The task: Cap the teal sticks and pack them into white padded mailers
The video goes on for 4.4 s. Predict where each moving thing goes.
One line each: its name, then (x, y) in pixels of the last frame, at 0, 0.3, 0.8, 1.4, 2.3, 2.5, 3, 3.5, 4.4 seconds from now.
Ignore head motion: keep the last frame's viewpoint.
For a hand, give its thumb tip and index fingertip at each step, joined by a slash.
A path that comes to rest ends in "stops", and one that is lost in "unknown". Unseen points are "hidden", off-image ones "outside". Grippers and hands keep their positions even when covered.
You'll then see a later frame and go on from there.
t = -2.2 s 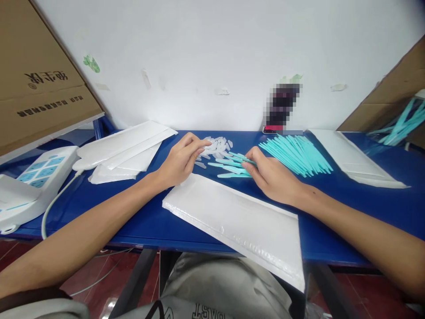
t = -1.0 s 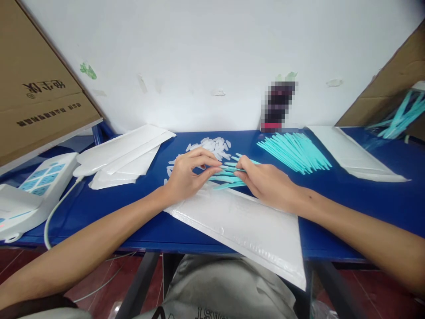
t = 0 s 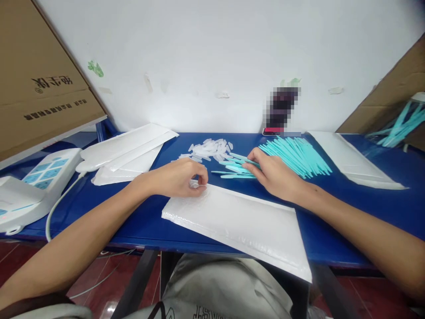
white padded mailer: (240, 225) (240, 225) (240, 225) (240, 225) (232, 208) (235, 215) (235, 222) (240, 218) (240, 218)
bunch of teal sticks: (239, 167) (237, 170) (233, 176) (249, 161) (246, 166) (244, 167) (246, 169) (250, 173) (293, 136)
left hand: (204, 186)/(203, 190) (212, 161)/(214, 159) (227, 172)/(227, 172) (217, 169)/(223, 163) (223, 178)/(218, 179) (223, 197)/(225, 186) (221, 203)/(227, 199) (224, 194)/(225, 196) (216, 175)/(227, 175)
right hand: (245, 165)/(250, 166) (243, 168)/(248, 167) (238, 175)/(242, 174) (254, 155)/(256, 159) (243, 175)/(244, 154) (246, 179)/(244, 156) (251, 181)/(242, 155) (263, 181)/(248, 166) (260, 140)/(272, 148)

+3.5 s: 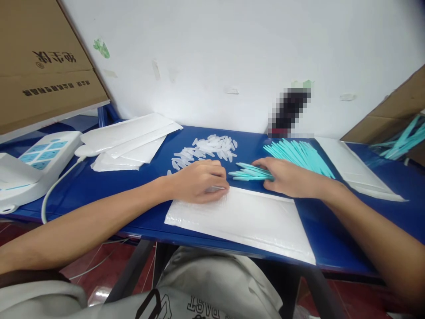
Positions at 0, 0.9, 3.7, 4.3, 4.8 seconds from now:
white padded mailer: (241, 218) (241, 218) (196, 118) (191, 132) (181, 129)
bunch of teal sticks: (252, 173) (303, 139) (252, 167) (242, 155) (252, 147)
left hand: (227, 191)/(227, 193) (221, 171)/(232, 172) (193, 107)/(210, 121) (199, 126)/(207, 130) (212, 134)/(220, 148)
right hand: (265, 182)/(251, 165) (268, 139)/(280, 149) (251, 165)/(254, 167) (255, 149)/(249, 150) (252, 154)/(252, 152)

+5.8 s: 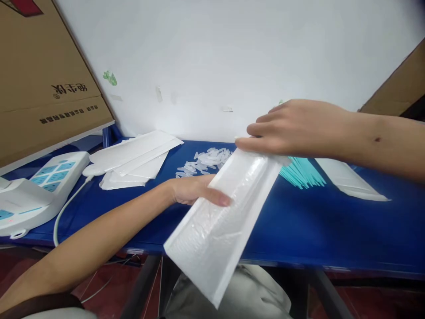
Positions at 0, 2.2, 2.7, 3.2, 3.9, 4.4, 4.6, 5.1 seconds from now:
white padded mailer: (226, 217) (351, 165) (349, 171) stops
white padded mailer: hidden (156, 145) (160, 131) (155, 125) (220, 246) (219, 256) (219, 256) (232, 219)
white padded mailer: hidden hidden hidden hidden (185, 160) (187, 158) (187, 157) (155, 100)
bunch of teal sticks: hidden hidden hidden hidden (267, 163) (255, 172) (250, 169) (250, 169)
left hand: (234, 210)/(249, 200) (164, 146)/(164, 138) (169, 132)/(157, 125) (165, 122)/(162, 114) outside/(295, 252) (201, 163)/(191, 150) (198, 166)/(192, 155) (152, 126)/(141, 105)
right hand: (243, 138)/(252, 141) (365, 176)/(374, 183) (307, 140)/(308, 140) (290, 155)/(294, 157) (271, 170)/(272, 173) (263, 176)/(257, 171) (259, 186)/(248, 179) (261, 205)/(262, 206)

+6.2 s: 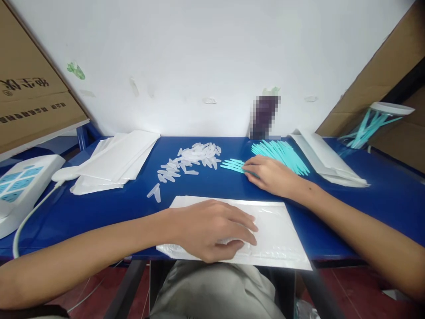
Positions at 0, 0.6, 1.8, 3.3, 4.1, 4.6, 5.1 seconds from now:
white padded mailer: (239, 232) (231, 234) stops
bunch of teal sticks: (236, 166) (229, 185) (236, 182) (240, 181) (236, 183) (233, 182) (233, 180)
left hand: (242, 244)/(251, 248) (220, 213)/(215, 205) (213, 182)/(200, 191) (214, 185)/(204, 193) (191, 164)/(187, 164) (157, 185)/(146, 179) (163, 198)/(147, 193)
right hand: (246, 174)/(242, 174) (243, 190)/(233, 187) (248, 176)/(233, 170) (251, 168)/(245, 164) (242, 172)/(233, 165) (240, 195)/(229, 163) (240, 191)/(230, 163)

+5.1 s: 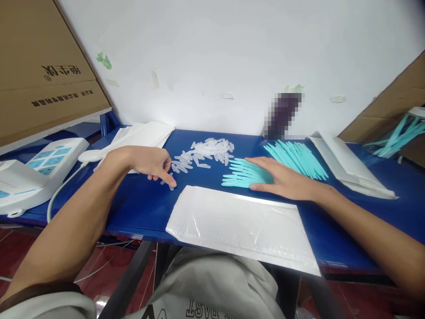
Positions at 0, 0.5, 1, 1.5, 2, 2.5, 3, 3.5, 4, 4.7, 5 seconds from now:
bunch of teal sticks: (246, 176) (245, 179) (250, 182) (238, 158) (241, 163) (237, 164) (235, 163) (235, 162) (238, 162) (232, 164) (233, 167)
small clear plastic caps: (169, 183) (171, 179) (187, 157) (199, 141) (211, 152) (213, 157) (212, 157) (216, 163) hidden hidden hidden
left hand: (175, 187)/(160, 180) (173, 183)/(168, 181) (191, 164)/(187, 164) (203, 141)/(205, 142) (212, 153)/(205, 168) (213, 156)/(212, 167) (212, 157)/(206, 168) (221, 164)/(215, 173) (220, 168)/(219, 169) (223, 170)/(223, 164) (223, 172)/(220, 171)
right hand: (252, 187)/(243, 159) (252, 189)/(256, 184) (259, 192)/(270, 195) (246, 169)/(256, 173) (252, 159)/(257, 175) (246, 164)/(244, 172) (244, 165)/(247, 173) (244, 164)/(247, 173) (245, 162)/(252, 173) (242, 167)/(249, 178) (246, 163)/(253, 179)

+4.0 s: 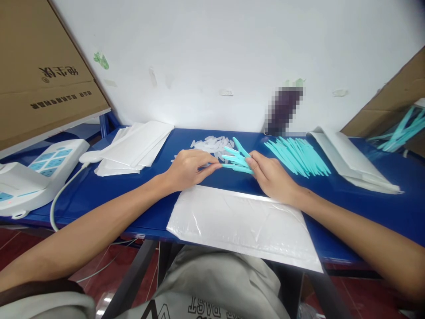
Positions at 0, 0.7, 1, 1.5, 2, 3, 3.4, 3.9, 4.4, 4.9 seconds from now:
bunch of teal sticks: (238, 159) (231, 162) (233, 164) (235, 164) (233, 163) (235, 166) (233, 166) (231, 165) stops
right hand: (245, 159)/(252, 170) (242, 164)/(249, 176) (245, 161)/(253, 177) (241, 164)/(251, 175) (239, 165)/(251, 176) (239, 164)/(238, 174) (240, 165)/(238, 172) (238, 167)/(238, 178) (236, 170)/(236, 176) (238, 170)/(235, 179)

